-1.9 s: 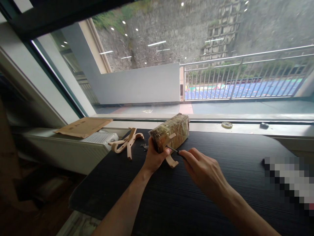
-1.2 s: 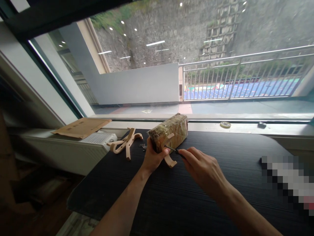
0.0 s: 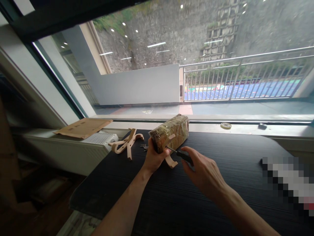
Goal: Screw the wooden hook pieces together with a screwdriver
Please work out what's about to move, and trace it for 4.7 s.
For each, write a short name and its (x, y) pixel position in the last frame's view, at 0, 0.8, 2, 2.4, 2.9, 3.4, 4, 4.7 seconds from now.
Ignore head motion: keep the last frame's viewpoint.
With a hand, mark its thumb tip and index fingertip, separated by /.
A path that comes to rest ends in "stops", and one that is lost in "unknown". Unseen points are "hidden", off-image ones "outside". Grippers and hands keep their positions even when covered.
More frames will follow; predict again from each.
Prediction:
right hand: (185, 161)/(181, 152) (184, 161)/(176, 154) (184, 161)/(181, 153) (182, 160)/(178, 152) (184, 162)/(176, 155) (183, 160)/(182, 153) (183, 159)/(179, 153) (182, 159)/(179, 153)

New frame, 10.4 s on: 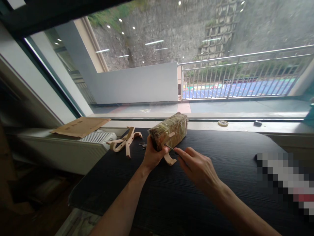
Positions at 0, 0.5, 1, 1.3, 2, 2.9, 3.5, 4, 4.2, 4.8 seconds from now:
black-handled screwdriver: (177, 153) (179, 152) (177, 151) (182, 150) (178, 153) stops
right hand: (181, 157)/(174, 149) (180, 155)/(175, 149) (182, 158)/(175, 150) (185, 156)/(181, 148) (181, 160)/(177, 152) (181, 158)/(178, 149) stops

